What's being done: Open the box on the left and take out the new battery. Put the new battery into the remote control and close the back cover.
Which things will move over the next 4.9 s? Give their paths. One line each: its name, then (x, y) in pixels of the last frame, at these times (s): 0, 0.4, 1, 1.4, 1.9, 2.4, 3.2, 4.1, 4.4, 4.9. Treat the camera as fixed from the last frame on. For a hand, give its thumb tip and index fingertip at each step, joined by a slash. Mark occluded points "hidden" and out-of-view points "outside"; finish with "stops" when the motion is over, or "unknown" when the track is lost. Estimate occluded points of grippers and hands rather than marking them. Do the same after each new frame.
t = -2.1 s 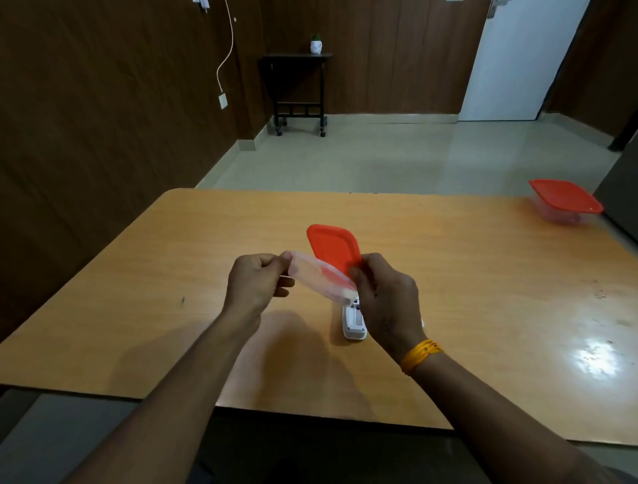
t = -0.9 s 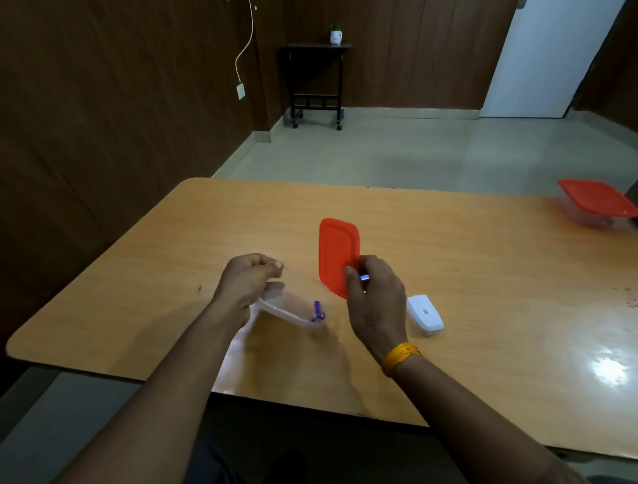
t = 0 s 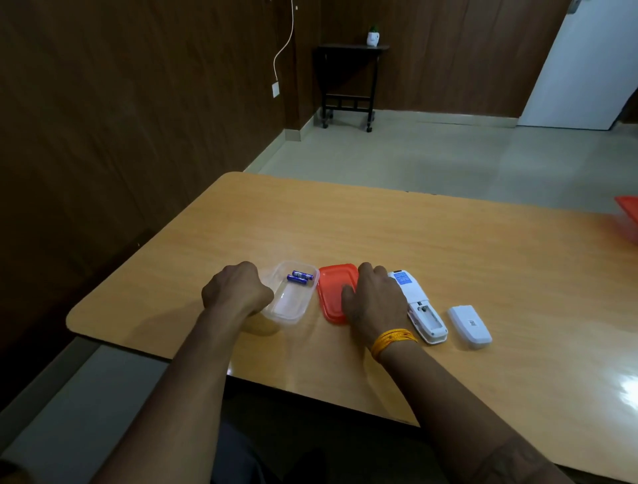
blue battery: (297, 279) (297, 279) (289, 273) (284, 268) (303, 246) (401, 287) (410, 318) hidden hidden (415, 305)
blue battery: (302, 274) (302, 274) (297, 278) (294, 281) (314, 265) (442, 291) (430, 311) (415, 328) (413, 327) (425, 321)
left hand: (257, 293)/(252, 293) (289, 275)/(290, 263) (287, 282)/(287, 284) (278, 272)/(274, 271) (291, 253)/(306, 240) (394, 295)/(403, 284) (406, 321)/(413, 292) (416, 333)/(410, 307) (413, 331)/(412, 300) (414, 312)/(414, 303)
right hand: (348, 281)/(360, 282) (310, 269)/(317, 266) (303, 275)/(304, 275) (299, 276)/(303, 271) (318, 272)/(310, 263) (444, 299)/(435, 288) (435, 299)/(435, 296) (416, 314)/(413, 310) (418, 311)/(412, 315) (429, 311)/(424, 296)

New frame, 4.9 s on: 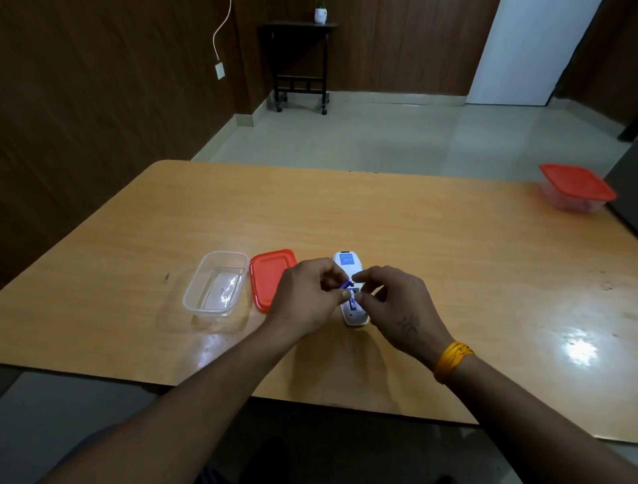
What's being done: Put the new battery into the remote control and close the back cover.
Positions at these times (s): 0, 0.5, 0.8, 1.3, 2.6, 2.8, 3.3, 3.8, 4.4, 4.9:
blue battery: (345, 285) (359, 271) (354, 269) (353, 297) (359, 302) (359, 302) (359, 283) (360, 264) hidden hidden
blue battery: (352, 301) (352, 301) (352, 301) (352, 301) (352, 301) (353, 295) (355, 279) (357, 264) hidden hidden
white remote control: (351, 286) (351, 286) (351, 286) (349, 284) (351, 288) (353, 288) (362, 280) (354, 246) (363, 238) (357, 246)
white battery cover: (392, 304) (392, 304) (392, 304) (392, 304) (392, 304) (397, 301) (400, 292) (391, 264) (372, 261) (366, 267)
left hand: (345, 293)/(345, 283) (355, 281)/(352, 268) (357, 289)/(358, 268) (360, 320)/(341, 295) (368, 295)/(332, 292) (374, 284)/(336, 283) (363, 294)/(343, 281) (345, 222)/(356, 228) (351, 220)/(357, 223) (345, 229)/(357, 234)
right hand: (358, 290)/(354, 276) (360, 285)/(359, 267) (366, 276)/(366, 273) (359, 300)/(367, 301) (386, 279)/(384, 283) (398, 282)/(401, 279) (392, 299)/(419, 302) (378, 268)/(398, 251) (364, 264)/(375, 244) (356, 273)/(367, 257)

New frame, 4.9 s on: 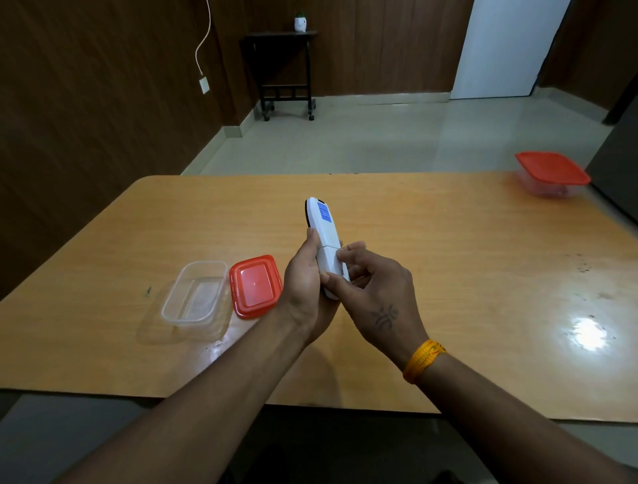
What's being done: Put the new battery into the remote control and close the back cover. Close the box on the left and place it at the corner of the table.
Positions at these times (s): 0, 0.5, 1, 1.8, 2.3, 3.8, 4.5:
small red lid: (256, 286) (256, 286) (256, 286) (256, 286) (258, 280) (229, 265) (215, 286)
white remote control: (327, 245) (329, 243) (352, 260) (354, 276) stops
white battery cover: (334, 265) (336, 264) (356, 280) (354, 291) stops
left hand: (312, 230)/(328, 234) (315, 225)/(331, 227) (350, 262)/(349, 273) (335, 262)/(330, 264) (260, 298)/(253, 294) (192, 254)/(205, 258) (185, 280)/(179, 280)
right hand: (325, 272)/(337, 255) (326, 265)/(344, 252) (355, 259)/(363, 264) (365, 268)/(368, 261) (270, 306)/(267, 284) (240, 270)/(254, 259) (204, 288)/(224, 277)

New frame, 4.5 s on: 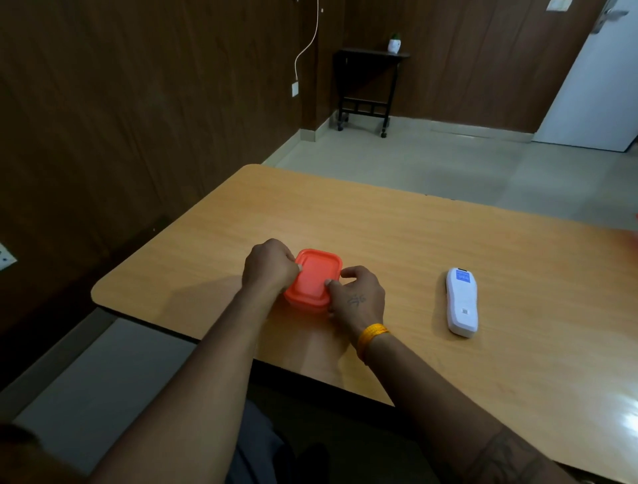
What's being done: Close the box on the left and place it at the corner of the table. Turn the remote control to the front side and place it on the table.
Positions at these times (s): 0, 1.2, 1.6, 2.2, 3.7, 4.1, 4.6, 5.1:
small red lid: (314, 277) (338, 258) (332, 269) (293, 262) (160, 260) (136, 262) stops
white remote control: (462, 300) (462, 300) (462, 300) (462, 300) (462, 300) (462, 300) (452, 300) (449, 291)
left hand: (301, 266)/(293, 265) (325, 226)/(330, 253) (321, 217)/(326, 252) (264, 250)/(266, 252) (119, 240)/(117, 230) (296, 240)/(305, 237) (435, 294)/(442, 299) (448, 285)/(451, 294)
right hand: (322, 278)/(335, 272) (365, 214)/(342, 252) (351, 223)/(336, 262) (314, 238)/(314, 250) (201, 244)/(196, 245) (355, 248)/(349, 247) (464, 289)/(470, 285) (449, 279)/(476, 284)

